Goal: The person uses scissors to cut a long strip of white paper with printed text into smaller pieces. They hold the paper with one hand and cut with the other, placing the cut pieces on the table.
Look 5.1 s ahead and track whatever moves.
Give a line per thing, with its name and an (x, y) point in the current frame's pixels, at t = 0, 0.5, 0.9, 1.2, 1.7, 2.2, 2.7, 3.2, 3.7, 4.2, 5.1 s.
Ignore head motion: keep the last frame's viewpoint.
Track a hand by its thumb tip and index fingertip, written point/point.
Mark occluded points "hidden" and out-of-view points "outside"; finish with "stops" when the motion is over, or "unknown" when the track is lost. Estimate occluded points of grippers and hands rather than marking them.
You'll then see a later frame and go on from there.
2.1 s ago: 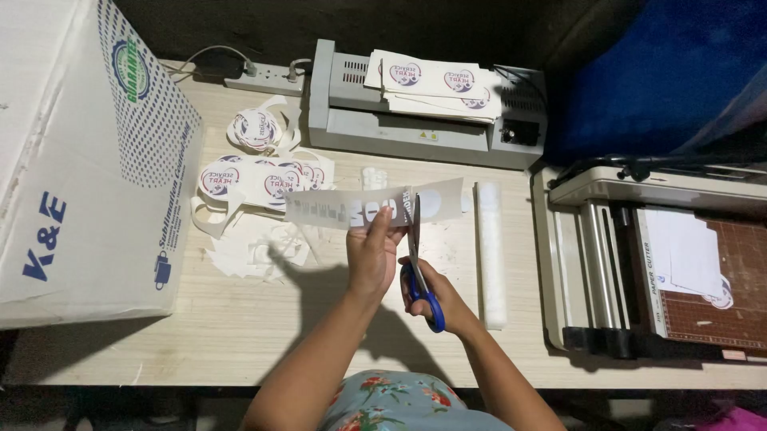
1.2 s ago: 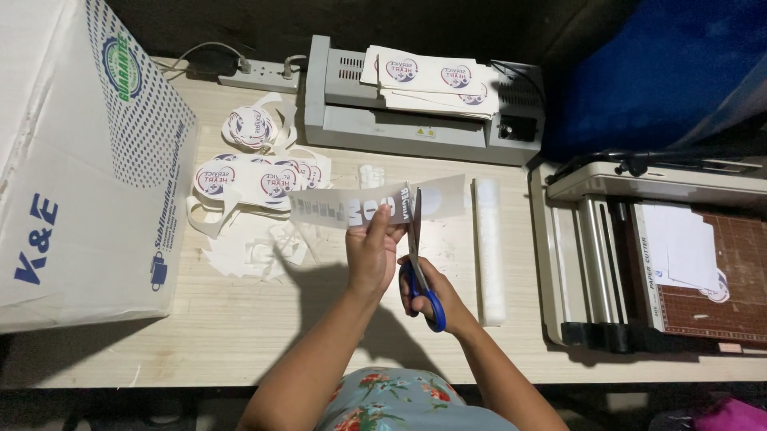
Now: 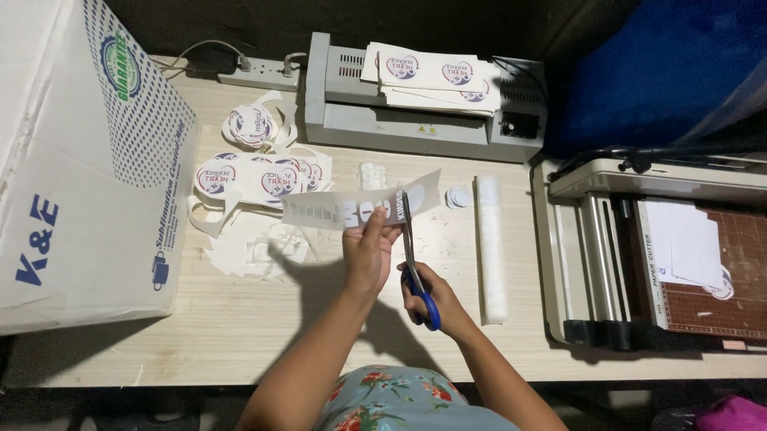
blue-handled scissors: (412, 266) (406, 268) (401, 275) (420, 290) (462, 221) (485, 202) (504, 195) (444, 263) (440, 264) (443, 265) (449, 265)
long translucent strip with white lettering: (350, 211) (356, 219) (362, 216) (352, 209) (358, 229) (342, 253) stops
small cut piece with round white label: hidden hidden hidden hidden (422, 224) (443, 229) (430, 210) stops
left hand: (379, 210)/(387, 208) (380, 220)/(386, 217) (383, 220)/(386, 219) (368, 209)/(367, 207) (381, 228)/(384, 231) (423, 233)/(423, 227) (427, 222)/(427, 226) (428, 217)/(426, 226) (432, 220)/(432, 216) (434, 220)/(437, 236) (439, 215)/(440, 223)
right hand: (402, 301)/(397, 269) (393, 294)/(394, 274) (423, 286)/(385, 285) (433, 302)/(408, 294) (435, 233)/(448, 217) (460, 224)/(465, 198) (473, 225)/(481, 186) (451, 324)/(417, 252) (442, 319)/(417, 260) (446, 319)/(419, 255) (443, 319)/(426, 259)

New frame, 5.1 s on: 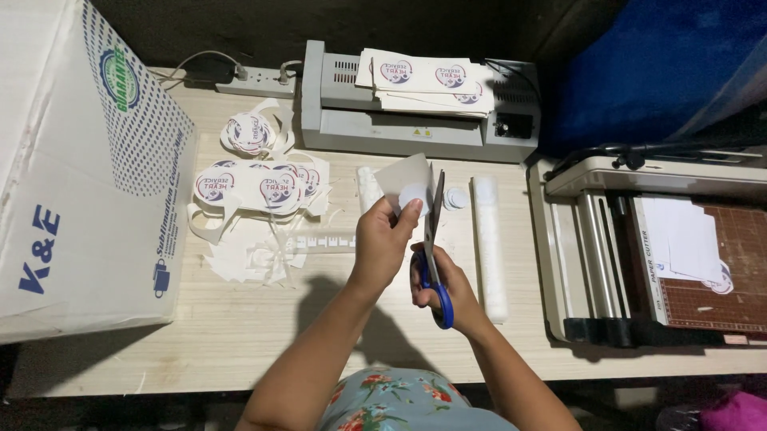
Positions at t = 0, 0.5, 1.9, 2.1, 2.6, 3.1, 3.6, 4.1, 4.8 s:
blue-handled scissors: (430, 251) (431, 252) (446, 256) (443, 258) (452, 262) (447, 265) (434, 266) (431, 272) (429, 265)
small cut piece with round white label: (411, 193) (414, 199) (422, 212) (423, 214) (418, 219) (420, 227) (413, 220) (405, 216) (406, 215)
left hand: (418, 203)/(421, 211) (420, 208)/(423, 215) (426, 221)/(428, 229) (428, 223)/(430, 228) (421, 228)/(413, 238) (424, 236)/(423, 240) (422, 234)/(411, 219) (412, 222)/(416, 227) (414, 221)/(415, 231)
right hand: (423, 301)/(410, 248) (432, 302)/(410, 247) (455, 314)/(422, 254) (455, 311)/(419, 256) (459, 319)/(437, 264) (465, 322)/(428, 268) (442, 316)/(414, 269) (470, 317)/(410, 282) (440, 328)/(405, 263)

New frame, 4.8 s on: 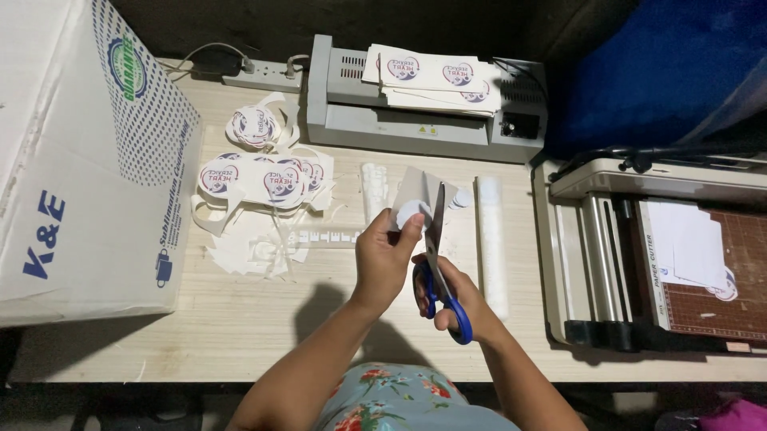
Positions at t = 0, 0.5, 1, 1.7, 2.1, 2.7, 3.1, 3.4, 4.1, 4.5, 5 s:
blue-handled scissors: (434, 263) (435, 262) (434, 261) (438, 261) (445, 263) (450, 263) (452, 265) (449, 268) (460, 266) (454, 268) (463, 263)
small cut piece with round white label: (412, 212) (414, 211) (416, 214) (416, 215) (423, 221) (424, 223) (422, 223) (427, 228) stops
left hand: (420, 218)/(420, 229) (423, 219)/(423, 225) (424, 221)/(423, 232) (423, 223)/(427, 225) (429, 228)/(433, 230) (430, 230)/(430, 237) (424, 226)/(423, 239) (429, 228)/(425, 244) (426, 232)/(413, 250) stops
right hand: (443, 326)/(409, 261) (442, 321)/(411, 259) (444, 321)/(411, 253) (445, 318)/(417, 260) (462, 323)/(423, 262) (459, 324)/(429, 264) (465, 324)/(436, 272) (468, 327)/(429, 270) (468, 326)/(445, 270) (470, 323)/(432, 270) (476, 321)/(448, 266)

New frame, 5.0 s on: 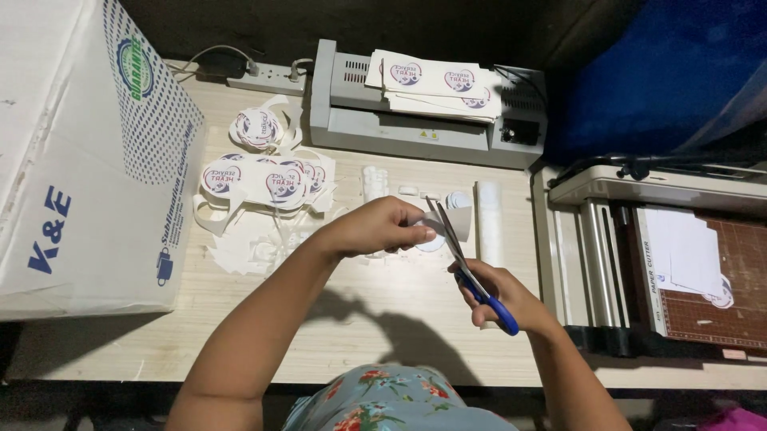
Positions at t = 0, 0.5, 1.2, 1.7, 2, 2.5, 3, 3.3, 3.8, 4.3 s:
blue-handled scissors: (464, 266) (455, 256) (449, 257) (450, 261) (456, 263) (454, 267) (465, 268) stops
small cut piece with round white label: (431, 233) (427, 211) (428, 214) (432, 218) (433, 221) (436, 226) (437, 232) (438, 238) stops
left hand: (434, 235)/(416, 249) (437, 224)/(430, 218) (436, 218)/(436, 233) (440, 224)/(436, 241) (439, 226)/(435, 243) (442, 229)/(438, 247) (443, 235)/(436, 253) (443, 239)/(431, 255) (441, 241)/(428, 258) (436, 234)/(428, 259)
right hand: (477, 324)/(448, 269) (463, 304)/(437, 261) (457, 318)/(429, 256) (460, 322)/(427, 253) (459, 322)/(435, 264) (471, 325)/(430, 263) (475, 329)/(443, 266) (483, 334)/(445, 272) (473, 334)/(438, 270) (476, 332)/(442, 274)

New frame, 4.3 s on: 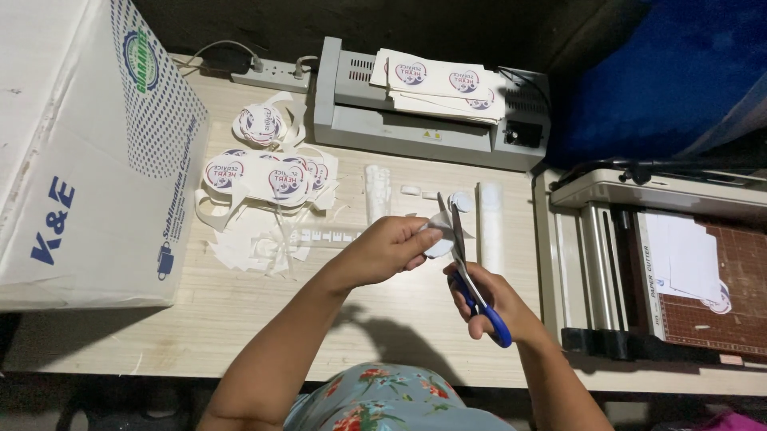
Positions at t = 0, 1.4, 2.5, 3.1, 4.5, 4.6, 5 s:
blue-handled scissors: (464, 272) (466, 274) (448, 266) (460, 273) stops
small cut piece with round white label: (439, 241) (430, 249) (428, 228) (429, 234) (433, 244) stops
left hand: (438, 233)/(430, 258) (434, 247)/(416, 263) (437, 228)/(442, 240) (433, 231)/(437, 246) (438, 242)/(449, 249) stops
right hand: (478, 331)/(443, 274) (485, 333)/(449, 278) (455, 326)/(426, 263) (467, 331)/(441, 273) (485, 332)/(437, 276) stops

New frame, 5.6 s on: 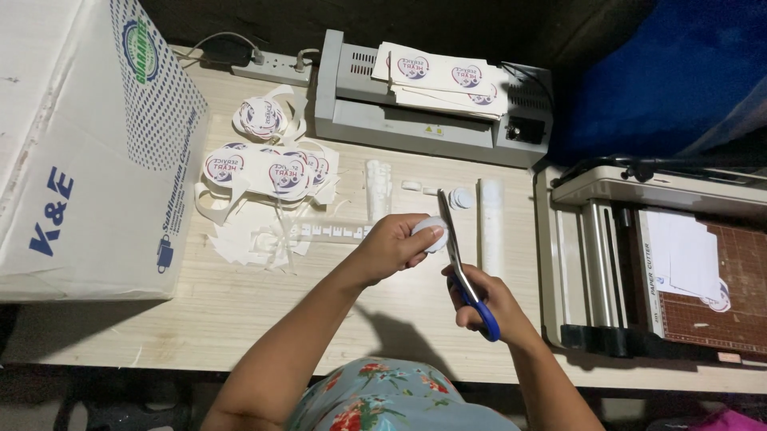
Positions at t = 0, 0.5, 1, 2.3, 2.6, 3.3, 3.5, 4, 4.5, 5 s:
blue-handled scissors: (459, 268) (477, 216) (457, 250) (442, 262) (443, 262) (433, 263) (432, 263) (428, 265) (483, 216) (490, 219)
small cut piece with round white label: (431, 233) (434, 247) (419, 222) (419, 222) (418, 216) (420, 215) (420, 215) (416, 216) (429, 234) (448, 227)
left hand: (439, 230)/(439, 250) (439, 249)/(420, 260) (426, 219)/(432, 209) (429, 219)/(425, 223) (422, 213)/(426, 210) (421, 213)/(424, 219) (420, 213)/(424, 219) (421, 212)/(424, 217) (433, 233)/(434, 225) (442, 225)/(442, 227)
right hand: (462, 320)/(444, 276) (447, 250)/(455, 215) (461, 311)/(433, 231) (450, 320)/(422, 267) (462, 318)/(420, 263) (436, 324)/(412, 259) (435, 322)/(411, 257) (417, 310)/(410, 262) (451, 239)/(464, 210) (463, 224)/(479, 216)

